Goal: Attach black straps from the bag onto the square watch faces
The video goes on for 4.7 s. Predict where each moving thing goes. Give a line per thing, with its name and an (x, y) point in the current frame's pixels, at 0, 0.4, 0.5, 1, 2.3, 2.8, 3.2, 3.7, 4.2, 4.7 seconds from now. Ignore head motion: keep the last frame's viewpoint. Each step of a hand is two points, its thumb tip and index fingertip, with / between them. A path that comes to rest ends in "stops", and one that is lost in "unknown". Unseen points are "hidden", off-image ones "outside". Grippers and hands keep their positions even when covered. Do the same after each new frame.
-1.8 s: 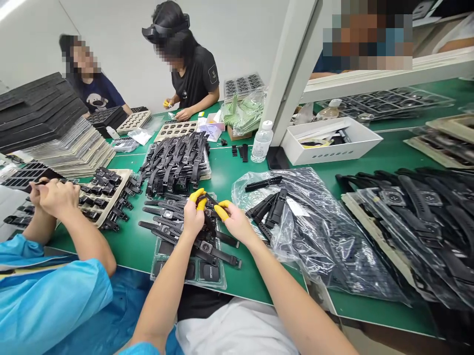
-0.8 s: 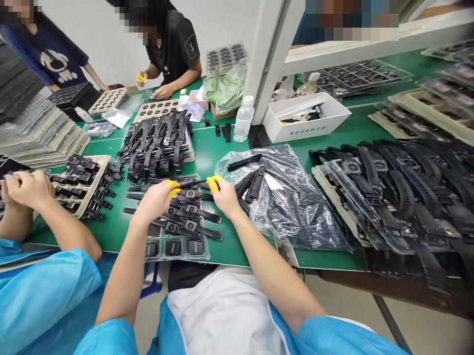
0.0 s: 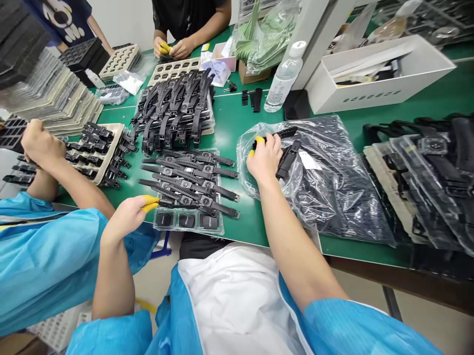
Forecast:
left hand: (151, 205)/(159, 203) (152, 208)/(160, 210) (152, 205)/(159, 205) (151, 196)/(153, 195) (212, 223)/(208, 222) (211, 227)/(209, 224) (212, 225)/(211, 223) (213, 228)/(213, 227) (214, 229)/(210, 230) (213, 232)/(209, 234)
right hand: (253, 152)/(256, 138) (249, 155)/(253, 142) (248, 155)/(253, 143) (251, 157)/(249, 147) (234, 156)/(232, 153) (236, 157)/(237, 152) (236, 156)/(237, 152) (239, 155)/(243, 152) (237, 159)/(238, 157) (235, 156)/(236, 158)

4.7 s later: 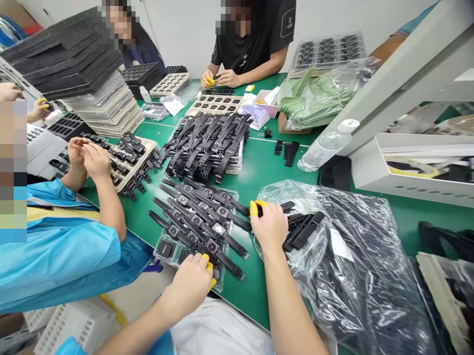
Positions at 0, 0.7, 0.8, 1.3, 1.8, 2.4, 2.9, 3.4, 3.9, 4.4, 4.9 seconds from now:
square black watch face: hidden hidden hidden (208, 264) (244, 212) (240, 211) (238, 207) (238, 202) (242, 204) (243, 210) (244, 210)
black watch strap: hidden hidden hidden (252, 205) (265, 210) (266, 209) (262, 210) (263, 217) (248, 222) (246, 225) (247, 222)
left hand: (210, 279)/(206, 278) (204, 264)/(208, 262) (206, 258)/(209, 255) (207, 266)/(212, 262) (241, 212)/(244, 210) (238, 212)/(242, 209) (237, 210)/(239, 205) (237, 205)/(240, 199) (234, 207)/(248, 200) (234, 211)/(252, 205) (235, 211)/(252, 206)
right hand: (255, 205)/(255, 205) (251, 199)/(252, 199) (251, 197)/(252, 197) (250, 200)/(254, 195) (260, 204)/(257, 199) (260, 203)/(259, 199) (258, 206)/(255, 198) (256, 212)/(253, 207) (247, 206)/(245, 212) (242, 209)/(240, 217) (245, 207)/(244, 216)

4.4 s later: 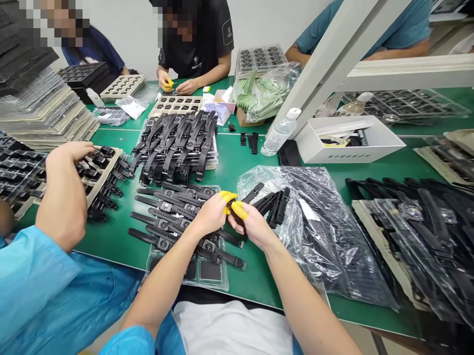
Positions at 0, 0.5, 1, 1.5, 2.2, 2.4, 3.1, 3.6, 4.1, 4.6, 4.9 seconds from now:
square black watch face: (230, 204) (231, 204) (233, 200) (233, 201) (232, 199) (225, 195) (194, 183) (227, 195) (232, 201) stops
black watch strap: (238, 218) (240, 214) (238, 210) (238, 213) (238, 212) (237, 214) (210, 201) (232, 208) (241, 214) stops
left hand: (223, 207)/(238, 197) (224, 207)/(238, 198) (226, 206)/(236, 194) (230, 205)/(236, 199) (226, 204)/(235, 194) (230, 198)/(229, 193) (205, 179)/(191, 180) (229, 199)/(229, 190) (226, 204)/(241, 196) stops
right hand: (232, 203)/(231, 212) (236, 200)/(234, 209) (240, 195)/(240, 198) (239, 195)/(240, 198) (241, 193)/(239, 198) (239, 195)/(234, 205) (224, 205)/(223, 213) (231, 198)/(232, 199) (234, 205)/(237, 208) (234, 205)/(236, 210) (237, 203)/(239, 206)

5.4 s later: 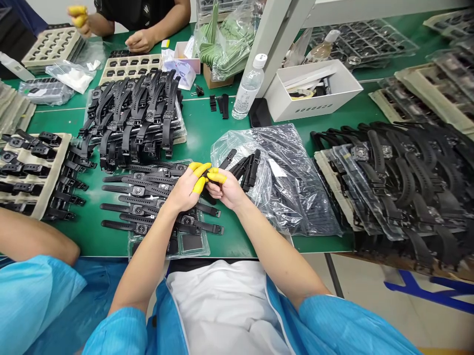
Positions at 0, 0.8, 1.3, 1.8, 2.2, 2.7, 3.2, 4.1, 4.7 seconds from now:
square black watch face: (204, 175) (206, 177) (204, 173) (188, 164) (196, 171) (181, 176) (181, 180) stops
black watch strap: (215, 183) (215, 186) (212, 182) (203, 173) (213, 172) (206, 176) (202, 182) stops
black watch strap: (227, 160) (227, 160) (227, 160) (227, 160) (227, 160) (227, 160) (227, 160) (227, 160) (222, 171)
left hand: (202, 180)/(211, 166) (204, 183)/(211, 170) (203, 179)/(208, 162) (187, 168)/(189, 155) (194, 175)/(197, 158) (160, 176)/(165, 168) (143, 219)/(150, 216) (176, 244)/(183, 244) (168, 245)/(168, 239)
right hand: (206, 174)/(211, 178) (204, 178)/(212, 180) (204, 172)/(208, 178) (197, 179)/(200, 177) (204, 173)/(204, 167) (201, 176)/(196, 170) (221, 170)/(218, 159) (222, 178)/(215, 170) (221, 177)/(218, 169)

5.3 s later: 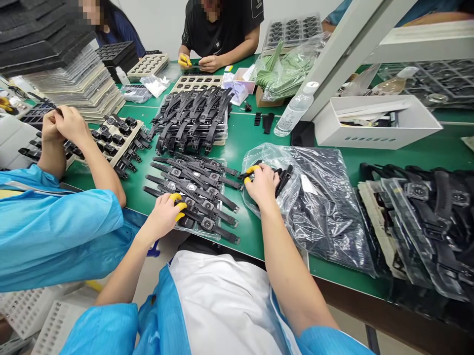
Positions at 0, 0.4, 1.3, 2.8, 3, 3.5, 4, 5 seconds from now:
square black watch face: hidden hidden hidden (220, 162) (223, 164) (228, 166) (230, 170) (232, 169)
black watch strap: (250, 171) (250, 171) (254, 164) (255, 159) (250, 162) (232, 168) (232, 171) (237, 168)
left hand: (180, 212)/(186, 206) (182, 221)/(180, 220) (184, 223)/(181, 223) (223, 162)/(221, 158) (224, 168)/(224, 161) (223, 170)/(234, 159) (223, 173)/(239, 165) (224, 173)/(238, 165)
right hand: (248, 179)/(248, 173) (249, 175)/(249, 169) (254, 167)/(257, 159) (255, 164)/(258, 162) (253, 165)/(253, 165) (233, 168)/(233, 175) (230, 168)/(229, 176) (235, 164)/(235, 174)

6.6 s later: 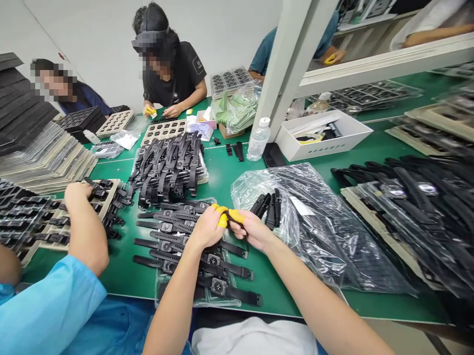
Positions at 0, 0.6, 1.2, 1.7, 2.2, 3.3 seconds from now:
right hand: (226, 212)/(230, 219) (229, 209)/(230, 215) (227, 210)/(231, 219) (227, 209)/(229, 217) (227, 209)/(230, 217) (227, 207)/(231, 209)

